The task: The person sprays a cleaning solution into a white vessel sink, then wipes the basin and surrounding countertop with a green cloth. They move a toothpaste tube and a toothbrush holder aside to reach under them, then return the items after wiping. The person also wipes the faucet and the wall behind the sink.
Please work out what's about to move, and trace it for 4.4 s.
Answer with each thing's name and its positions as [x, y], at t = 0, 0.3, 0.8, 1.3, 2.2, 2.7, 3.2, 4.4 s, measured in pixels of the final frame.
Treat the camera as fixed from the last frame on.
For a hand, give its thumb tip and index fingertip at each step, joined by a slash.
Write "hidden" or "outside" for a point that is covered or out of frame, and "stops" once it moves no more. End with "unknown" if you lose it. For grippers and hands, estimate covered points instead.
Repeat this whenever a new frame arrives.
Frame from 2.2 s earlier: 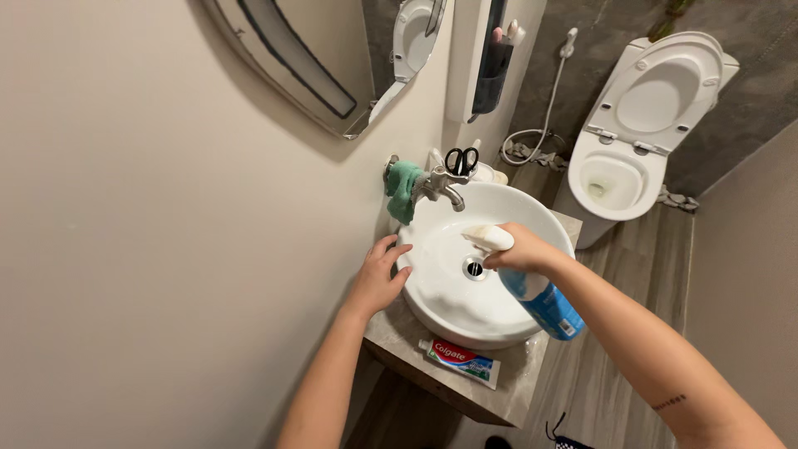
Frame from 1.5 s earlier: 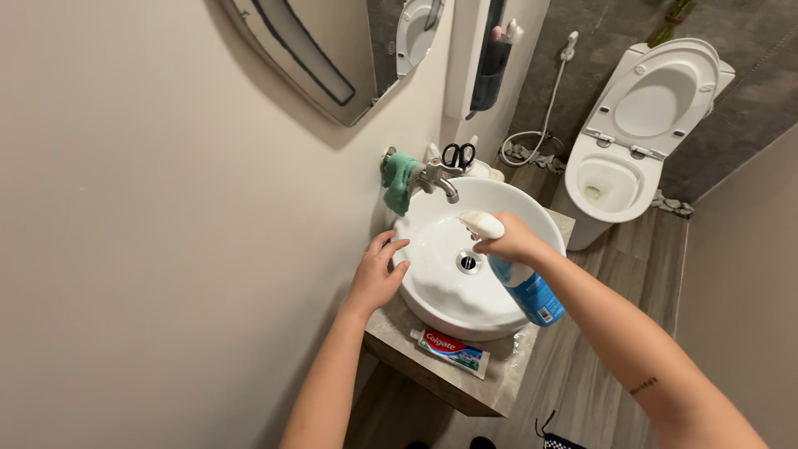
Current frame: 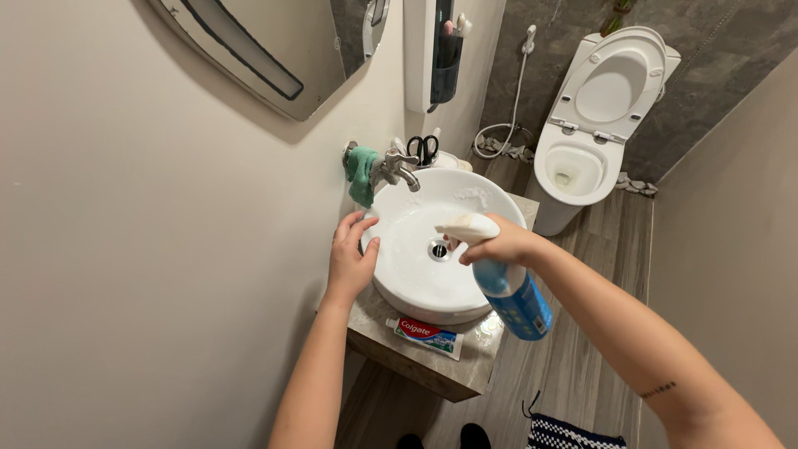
blue spray bottle with white trigger: [505, 284] [569, 292] [542, 284] [577, 307] [590, 289] [552, 309] [525, 270] [484, 266]
left hand: [376, 242]/[375, 222] [381, 244]/[379, 224] [407, 248]/[408, 229] [412, 248]/[414, 230] [414, 247]/[415, 230] [409, 244]/[411, 226] [398, 244]/[400, 227] [379, 241]/[380, 223]
right hand: [466, 265]/[450, 245] [521, 278]/[514, 264] [497, 262]/[495, 244] [529, 300]/[516, 285] [550, 270]/[547, 260] [503, 293]/[492, 276] [481, 242]/[483, 221] [459, 230]/[455, 207]

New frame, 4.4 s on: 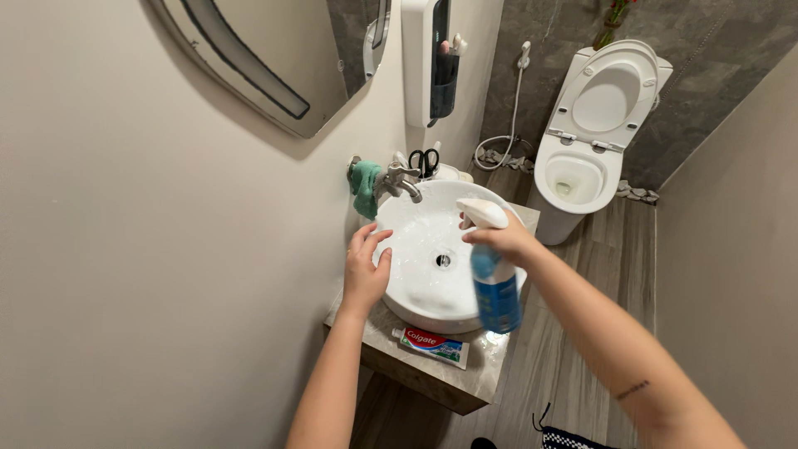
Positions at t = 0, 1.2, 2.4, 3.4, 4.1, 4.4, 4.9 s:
blue spray bottle with white trigger: [493, 274] [508, 287] [359, 298] [354, 281] [342, 282] stops
left hand: [389, 251]/[390, 233] [392, 250]/[392, 233] [339, 301]/[338, 270] [368, 295]/[346, 269] [313, 296]/[297, 265] [325, 281]/[312, 251] [392, 253]/[383, 224]
right hand: [466, 239]/[462, 217] [469, 257]/[473, 234] [341, 282]/[351, 247] [358, 296]/[356, 253] [366, 210]/[375, 200] [358, 224]/[365, 211] [397, 241]/[398, 214]

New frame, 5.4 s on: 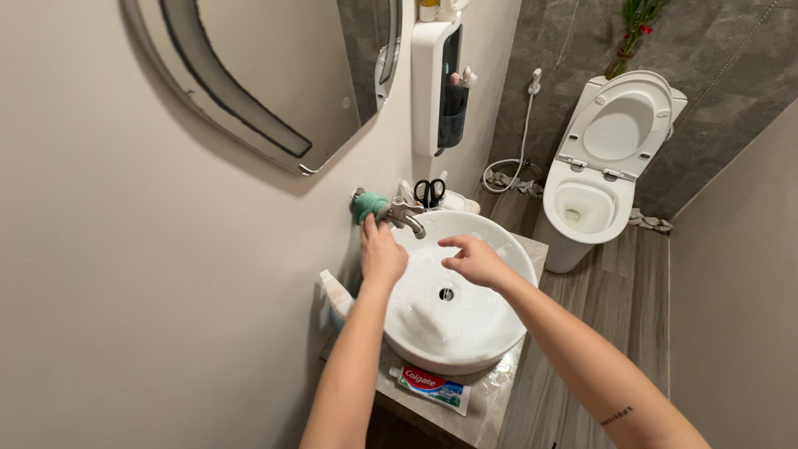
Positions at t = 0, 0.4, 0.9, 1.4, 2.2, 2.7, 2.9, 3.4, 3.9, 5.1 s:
blue spray bottle with white trigger: [340, 306] [340, 306] [340, 306] [340, 306] [340, 306] [340, 306] [340, 306] [362, 311] [360, 307] [358, 297]
green cleaning cloth: [370, 207] [375, 182] [431, 273] [495, 289] [506, 306] [467, 357] [416, 347] [469, 362] [408, 318] [504, 394]
Colgate toothpaste tube: [433, 387] [433, 387] [433, 387] [433, 387] [433, 387] [433, 387] [433, 387] [433, 387] [433, 387] [449, 368]
left hand: [394, 243]/[383, 220] [384, 221]/[371, 194] [421, 258]/[423, 243] [450, 283]/[467, 275] [478, 278]/[475, 259] [377, 292]/[381, 277] [360, 309]/[361, 292] [367, 312]/[363, 284] [349, 307]/[360, 290] [411, 373]/[419, 357]
right hand: [446, 264]/[441, 245] [440, 217]/[436, 199] [434, 261]/[432, 233] [495, 272]/[487, 258] [512, 310]/[505, 296] [469, 367]/[455, 348] [436, 356]/[421, 331] [482, 383]/[457, 359] [423, 359]/[422, 347] [513, 424]/[494, 405]

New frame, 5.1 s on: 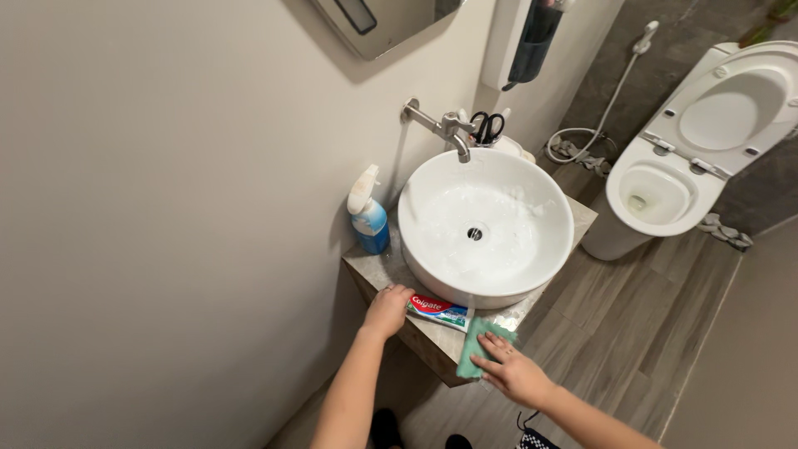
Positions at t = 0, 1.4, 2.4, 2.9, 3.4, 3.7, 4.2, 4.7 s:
green cleaning cloth: [483, 347] [459, 345] [432, 325] [387, 270] [496, 330] [490, 340] [471, 339] [545, 276]
Colgate toothpaste tube: [438, 311] [381, 285] [349, 285] [358, 283] [406, 292] [400, 295] [396, 283] [396, 283]
left hand: [401, 305]/[413, 293] [358, 257]/[356, 233] [329, 260]/[324, 237] [338, 258]/[331, 236] [376, 270]/[370, 254] [383, 271]/[368, 252] [486, 272]/[495, 257] [516, 268]/[520, 253]
right hand: [484, 376]/[471, 355] [470, 364]/[454, 332] [448, 341]/[426, 315] [397, 294]/[386, 264] [502, 345]/[487, 331] [495, 362]/[484, 338] [473, 366]/[469, 340] [543, 292]/[545, 275]

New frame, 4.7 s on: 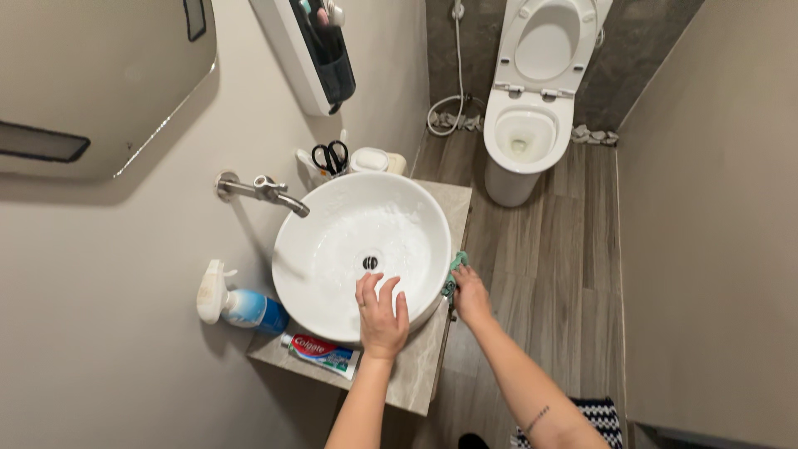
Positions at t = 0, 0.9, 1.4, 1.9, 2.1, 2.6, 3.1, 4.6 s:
green cleaning cloth: [455, 274] [440, 267] [438, 222] [454, 232] [446, 290] [455, 224] [456, 201] [422, 175]
left hand: [401, 296]/[397, 281] [403, 290]/[394, 274] [403, 290]/[394, 274] [404, 286]/[394, 269] [403, 283]/[393, 265] [404, 284]/[395, 268] [412, 223]/[405, 208] [404, 115]/[395, 103]
right hand: [459, 290]/[454, 273] [438, 276]/[455, 251] [436, 229]/[443, 209] [451, 217]/[436, 224] [450, 273]/[437, 270] [460, 215]/[455, 210] [450, 223]/[444, 205] [440, 190]/[421, 182]

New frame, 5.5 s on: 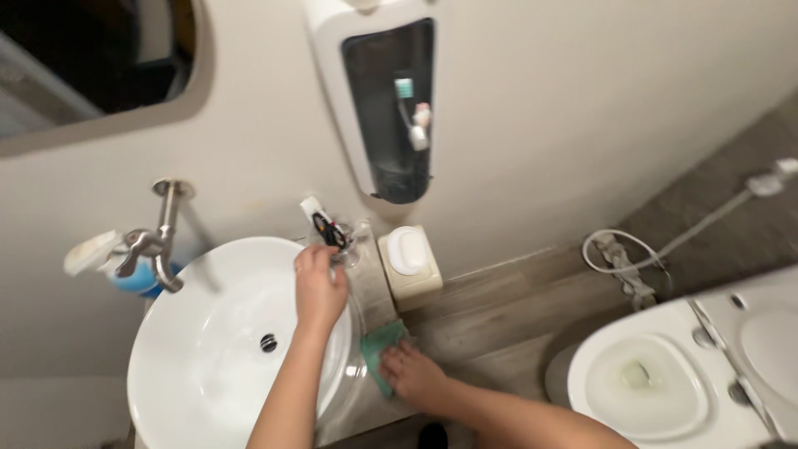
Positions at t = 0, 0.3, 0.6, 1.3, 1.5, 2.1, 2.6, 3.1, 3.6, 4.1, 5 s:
green cleaning cloth: [382, 353] [370, 281] [379, 335] [381, 302] [359, 271] [310, 241] [335, 237] [366, 221] [348, 237] [328, 256] [274, 446]
clear toothbrush holder with scissors: [337, 239] [338, 238] [336, 237] [276, 258] [263, 268] [269, 286] [282, 258] [318, 212] [340, 225] stops
left hand: [339, 269]/[334, 250] [360, 256]/[305, 218] [364, 239]/[294, 209] [316, 251]/[198, 244] [303, 261]/[178, 256] [310, 279]/[179, 273] [321, 257]/[201, 243] [357, 218]/[261, 195] [367, 236]/[301, 208] [307, 276]/[247, 251] outside
right hand: [391, 374]/[383, 358] [379, 308]/[369, 290] [403, 365]/[383, 353] [405, 313]/[379, 314] [381, 284]/[356, 282] [327, 258]/[307, 255] [356, 254]/[331, 247] [373, 245]/[362, 241] [390, 329]/[374, 325] [339, 270]/[326, 258] outside

